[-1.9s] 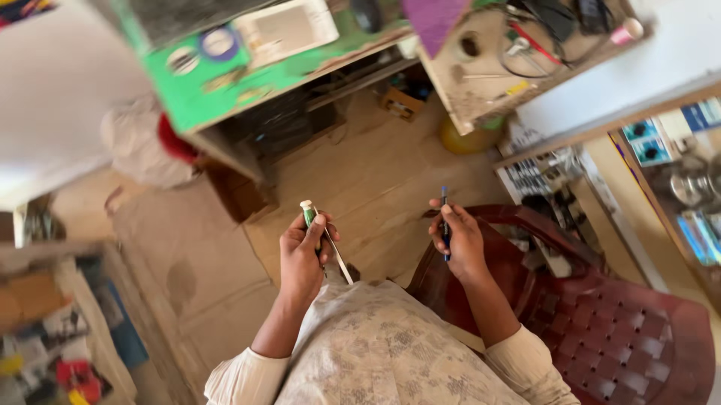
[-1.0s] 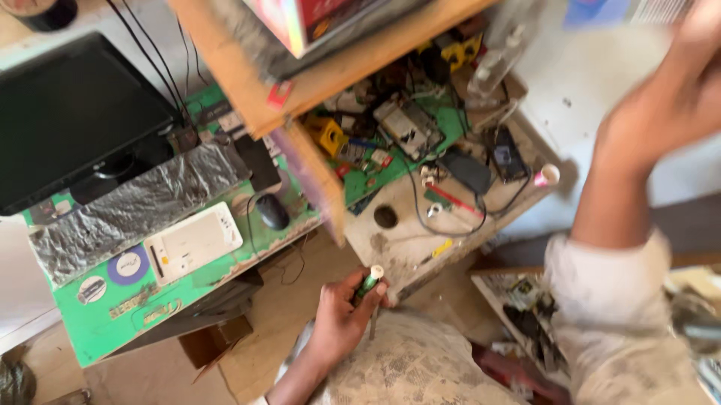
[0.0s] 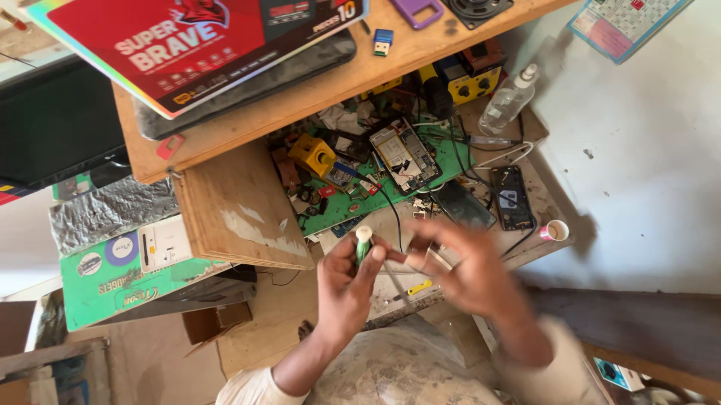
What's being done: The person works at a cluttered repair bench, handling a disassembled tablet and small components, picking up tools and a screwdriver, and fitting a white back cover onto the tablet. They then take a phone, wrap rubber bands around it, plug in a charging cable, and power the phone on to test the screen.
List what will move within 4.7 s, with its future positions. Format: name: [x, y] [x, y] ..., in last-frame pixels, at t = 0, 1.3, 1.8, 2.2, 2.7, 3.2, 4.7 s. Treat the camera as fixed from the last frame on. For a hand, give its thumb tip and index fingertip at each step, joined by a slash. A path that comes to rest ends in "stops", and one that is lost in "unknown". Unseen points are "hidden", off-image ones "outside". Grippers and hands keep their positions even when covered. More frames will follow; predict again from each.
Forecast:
green screwdriver bunched with metal tweezers: [363, 247] [407, 278] hidden hidden hidden hidden hidden
disassembled tablet with exposed battery: [403, 156] [403, 156] [403, 156] [403, 156] [403, 156] [403, 155] [379, 289]
left hand: [380, 252]/[385, 252] [392, 278]/[410, 294] [384, 299]/[388, 270] [376, 329]/[376, 304] [377, 332]/[377, 314] [344, 341]/[345, 322] [372, 308]/[380, 305]
right hand: [417, 252]/[418, 219] [409, 284]/[399, 257] unknown

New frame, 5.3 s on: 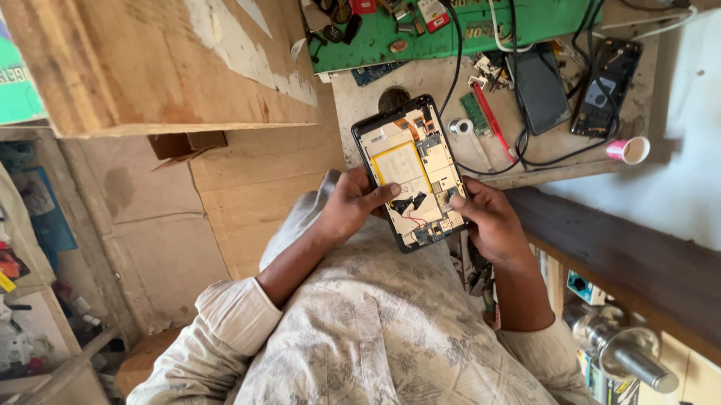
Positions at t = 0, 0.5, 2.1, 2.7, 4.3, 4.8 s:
disassembled tablet with exposed battery: [411, 173] [419, 175] [388, 166] [383, 173] [370, 183] [369, 179]
left hand: [395, 186]/[399, 178] [398, 194]/[399, 180] [384, 178]/[381, 169] [378, 182]/[376, 173] [368, 192]/[367, 186] [366, 188]/[365, 181]
right hand: [455, 200]/[440, 189] [468, 211]/[455, 198] outside [362, 47]/[347, 28] outside [472, 24]/[469, 18]

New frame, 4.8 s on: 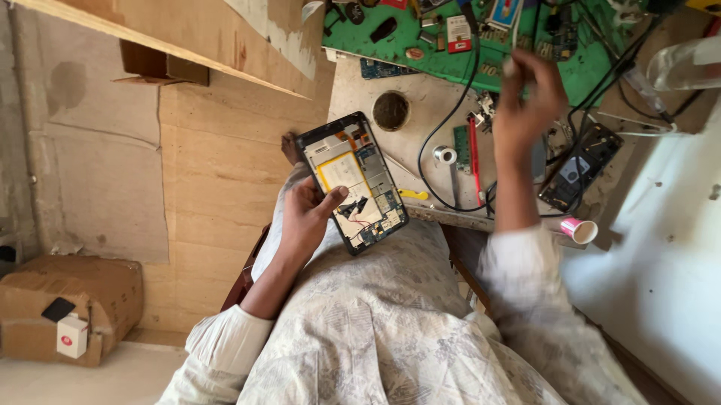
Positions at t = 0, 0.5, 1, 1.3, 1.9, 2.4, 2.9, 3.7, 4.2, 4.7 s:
disassembled tablet with exposed battery: [353, 182] [369, 175] [376, 176] [382, 174] [382, 170] [362, 168] [349, 168] [351, 166] [336, 178] [340, 177]
blue and red matchbox: [505, 11] [505, 11] [505, 11] [505, 11] [505, 11] [505, 11] outside [501, 51] stops
left hand: [345, 189]/[346, 181] [361, 180]/[359, 176] [367, 180]/[368, 174] [374, 181]/[373, 175] [372, 179]/[372, 170] [353, 179]/[355, 168] [340, 178]/[341, 167] [343, 177]/[343, 166] [329, 189]/[329, 179] [332, 191]/[331, 180]
right hand: [511, 63]/[511, 55] outside/[271, 394] [329, 394]/[294, 384] [323, 383]/[294, 371] [325, 371]/[296, 364] [515, 52]/[529, 29] [517, 17]/outside [506, 25]/outside unknown

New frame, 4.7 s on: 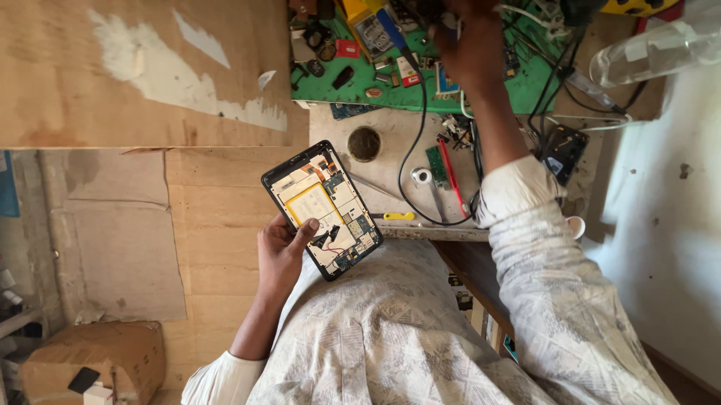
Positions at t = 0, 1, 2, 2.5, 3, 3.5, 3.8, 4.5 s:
disassembled tablet with exposed battery: [322, 209] [374, 190] [500, 84] hidden hidden hidden hidden hidden
red toothbrush: [452, 175] [452, 175] [452, 175] [452, 175] [452, 175] [459, 171] [468, 158] [425, 186]
left hand: [316, 222]/[315, 213] [361, 203]/[360, 196] [382, 214]/[392, 195] [338, 221]/[345, 205] [363, 220]/[368, 206] [384, 228]/[388, 213] [359, 236]/[364, 219] [281, 262]/[290, 247]

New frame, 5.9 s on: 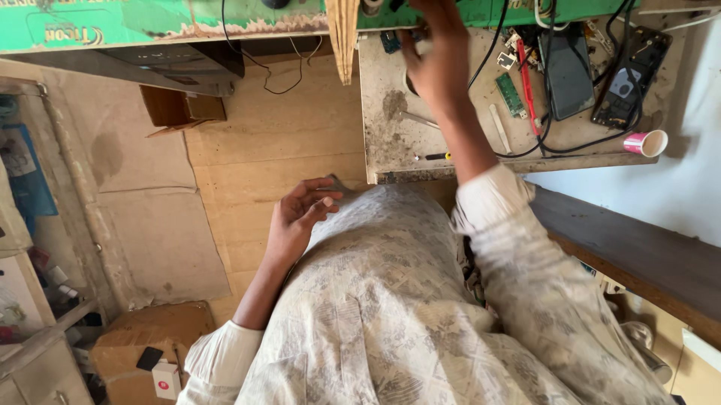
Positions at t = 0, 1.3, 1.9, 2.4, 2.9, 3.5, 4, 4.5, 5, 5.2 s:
small white solder spool: [421, 45] hidden hidden hidden hidden [372, 1] stops
round tin of dark flux: [411, 82] [440, 93] [434, 28] hidden hidden outside stops
thin wooden stick: [420, 119] [420, 119] [420, 119] [420, 119] [420, 119] [420, 119] [420, 119] [420, 119] [420, 119] [437, 133]
left hand: [329, 200]/[330, 182] outside [423, 364]/[427, 354] [359, 267]/[360, 245] [353, 249]/[353, 226] [377, 234]/[376, 211] [382, 223]/[381, 201] [387, 215]/[387, 196] [428, 141]/[436, 125] [430, 130]/[437, 121]
right hand: [401, 27]/[409, 6] [424, 104]/[463, 66] [420, 47]/outside unknown

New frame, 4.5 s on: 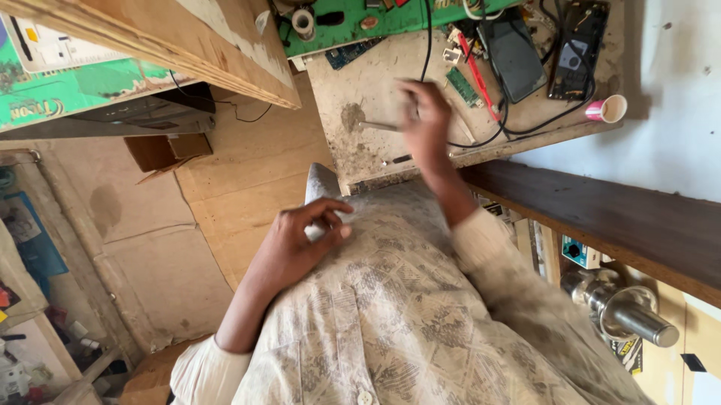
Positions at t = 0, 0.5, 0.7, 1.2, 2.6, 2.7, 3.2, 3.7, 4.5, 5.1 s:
thin wooden stick: [381, 126] [381, 126] [404, 138] hidden [361, 177] [362, 181] [350, 187] [362, 178] [380, 150] [397, 110]
red toothbrush: [478, 77] [478, 77] [478, 77] [478, 77] [472, 64] [469, 67] [467, 89] stops
dark-screened smartphone: [513, 57] [513, 57] [513, 57] [513, 57] [513, 57] [513, 57] [515, 67] [523, 61] [536, 92] [533, 57]
left hand: [348, 230]/[346, 211] [390, 147]/[394, 130] [390, 135]/[395, 126] [382, 133]/[393, 123] [356, 187]/[359, 174] [355, 192]/[358, 179] [345, 199]/[348, 186] [352, 193]/[356, 178] [367, 160]/[371, 152] [387, 131]/[389, 114]
right hand: [404, 95]/[403, 80] [455, 151]/[457, 143] [459, 143]/[463, 140] [462, 145]/[464, 140] [475, 86]/[480, 69] [472, 92]/[476, 74] [510, 80]/[529, 59] [513, 81]/[539, 54] [525, 117]/[554, 98] [517, 86]/[544, 66]

